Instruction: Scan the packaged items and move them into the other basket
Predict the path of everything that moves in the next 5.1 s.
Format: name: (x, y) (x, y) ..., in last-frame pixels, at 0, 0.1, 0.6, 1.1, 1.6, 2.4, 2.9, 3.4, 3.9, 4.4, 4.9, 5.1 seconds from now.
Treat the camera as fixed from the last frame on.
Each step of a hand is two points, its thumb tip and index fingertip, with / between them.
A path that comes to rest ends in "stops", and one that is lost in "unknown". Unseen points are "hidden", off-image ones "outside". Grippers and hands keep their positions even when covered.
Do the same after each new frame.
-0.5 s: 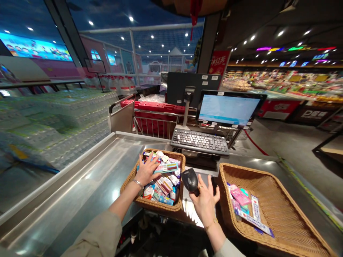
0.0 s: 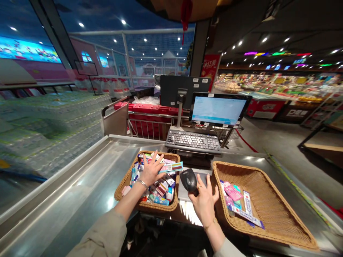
black handheld barcode scanner: (189, 180) (189, 180) (189, 181) (190, 183) (190, 184) (194, 182) (202, 183) (210, 186) (221, 190) (233, 194) (246, 197) (250, 199)
teal and pink toothbrush pack: (169, 168) (171, 168) (175, 168) (177, 168) (178, 169) (181, 168) (188, 168) (195, 169) (206, 172) (216, 174) (225, 176) (229, 179)
left hand: (165, 172)/(165, 165) (166, 172)/(167, 165) (172, 173)/(171, 165) (174, 174)/(174, 165) (175, 173)/(176, 165) (178, 173)/(178, 165) (185, 173)/(185, 165) (193, 174)/(193, 166) (203, 176)/(203, 167) (213, 177)/(215, 169) (222, 179)/(224, 171) (226, 180)/(228, 173)
right hand: (194, 192)/(191, 183) (194, 192)/(192, 183) (195, 193)/(192, 184) (195, 194)/(192, 187) (195, 195)/(192, 186) (200, 194)/(198, 182) (208, 195)/(205, 183) (216, 197)/(214, 185) (225, 201)/(226, 189) (239, 207)/(240, 193) (249, 210)/(253, 197) (252, 211)/(256, 199)

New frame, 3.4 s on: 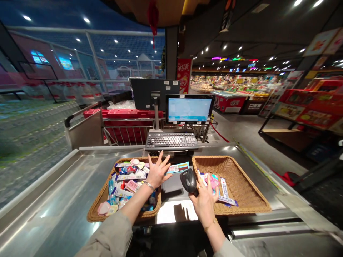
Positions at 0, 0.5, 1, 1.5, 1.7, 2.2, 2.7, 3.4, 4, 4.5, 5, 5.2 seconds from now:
black handheld barcode scanner: (189, 181) (199, 183) (209, 184) (219, 184) (222, 185) (227, 186) (212, 182) (186, 181) (172, 182) (169, 180) stops
teal and pink toothbrush pack: (176, 168) (185, 169) (194, 169) (203, 170) (206, 171) (212, 183) stops
left hand: (172, 174)/(172, 166) (182, 174)/(182, 165) (191, 173)/(192, 165) (199, 172)/(200, 165) (202, 173)/(203, 166) (206, 168)/(210, 163) (192, 169)/(195, 162) (162, 176)/(163, 167) (137, 179)/(139, 171) (132, 179)/(134, 172) stops
right hand: (194, 191)/(192, 180) (203, 192)/(203, 181) (213, 194)/(213, 182) (222, 195)/(224, 182) (224, 195)/(227, 183) (230, 196)/(231, 186) (215, 190)/(215, 181) (190, 190)/(188, 181) (177, 190)/(175, 183) (173, 189)/(171, 182) (171, 186)/(169, 181) (171, 186)/(169, 181)

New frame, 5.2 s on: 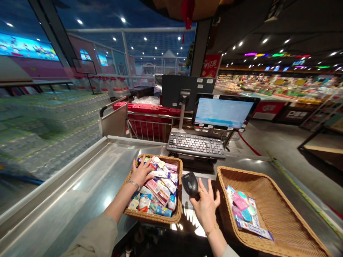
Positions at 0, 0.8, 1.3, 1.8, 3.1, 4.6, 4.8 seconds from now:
black handheld barcode scanner: (190, 185) (191, 186) (193, 187) (195, 188) (199, 191) stops
white and blue toothbrush pack: (154, 173) (165, 170) (173, 171) (179, 171) (186, 173) stops
left hand: (154, 175)/(155, 170) (164, 173)/(164, 168) (171, 173)/(170, 169) (177, 175)/(176, 169) (182, 176)/(182, 171) stops
right hand: (194, 195)/(192, 188) (196, 198)/(193, 189) (199, 200)/(195, 190) (202, 202)/(197, 192) (206, 205)/(202, 193) stops

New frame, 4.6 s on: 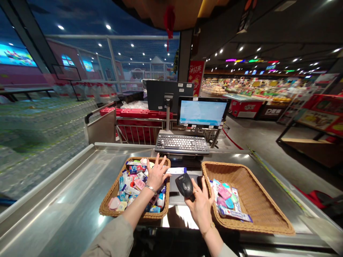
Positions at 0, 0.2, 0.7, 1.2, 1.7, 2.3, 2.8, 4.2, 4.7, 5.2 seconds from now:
black handheld barcode scanner: (185, 186) (185, 186) (184, 185) (189, 186) (200, 187) (218, 190) (240, 194) (199, 179) (187, 179) (184, 175)
white and blue toothbrush pack: (173, 171) (173, 170) (173, 170) (175, 170) (186, 171) (200, 175) (214, 189) (224, 196) stops
left hand: (170, 173)/(169, 168) (170, 173)/(170, 168) (170, 172)/(169, 168) (173, 172)/(172, 167) (182, 172)/(182, 167) (196, 174)/(197, 170) (211, 181)/(213, 177) (167, 179)/(169, 170) (152, 182)/(155, 173) (153, 181)/(155, 175)
right hand: (190, 197)/(187, 187) (190, 196)/(187, 187) (189, 196)/(186, 188) (194, 197)/(191, 188) (204, 200)/(202, 190) (220, 200)/(220, 192) (241, 203)/(242, 197) (200, 188)/(201, 181) (188, 188)/(188, 181) (185, 185)/(185, 178)

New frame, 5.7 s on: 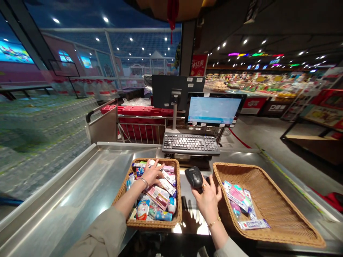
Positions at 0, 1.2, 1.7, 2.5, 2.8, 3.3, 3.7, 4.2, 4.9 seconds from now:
black handheld barcode scanner: (194, 178) (193, 182) (196, 184) (198, 185) (199, 186) (202, 185) (210, 185) (225, 187) (259, 193)
white and blue toothbrush pack: (164, 183) (173, 169) (180, 169) (185, 170) (186, 169) (189, 169) (197, 168) (211, 172) (246, 188)
left hand: (163, 184)/(163, 179) (170, 170)/(169, 167) (176, 171)/(175, 167) (179, 170)/(178, 168) (180, 170)/(179, 167) (183, 169)/(181, 167) (189, 168)/(188, 166) (201, 170)/(198, 167) (220, 174)/(220, 173)
right hand: (196, 188)/(195, 181) (197, 192)/(193, 183) (200, 195)/(196, 184) (202, 196)/(198, 185) (203, 196)/(198, 186) (206, 197)/(202, 187) (214, 196)/(210, 186) (226, 196)/(225, 188) (259, 203)/(258, 197)

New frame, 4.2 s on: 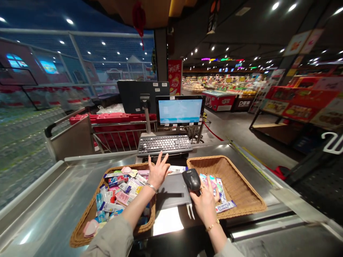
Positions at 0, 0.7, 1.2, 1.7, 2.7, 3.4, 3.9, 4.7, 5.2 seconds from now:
black handheld barcode scanner: (192, 181) (220, 180) (235, 183) (234, 181) (200, 175) (181, 174) (170, 177) stops
white and blue toothbrush pack: (174, 169) (203, 178) (218, 200) stops
left hand: (171, 169)/(170, 167) (189, 170)/(189, 168) (202, 174)/(203, 175) (202, 179)/(205, 172) (171, 182)/(171, 173) (147, 185)/(148, 177) (135, 191)/(135, 184) (141, 193)/(142, 186) (141, 189)/(137, 190)
right hand: (193, 189)/(193, 182) (219, 189)/(220, 184) (234, 190)/(235, 187) (232, 188)/(233, 186) (199, 183)/(202, 181) (181, 182)/(183, 179) (171, 185)/(172, 183) stops

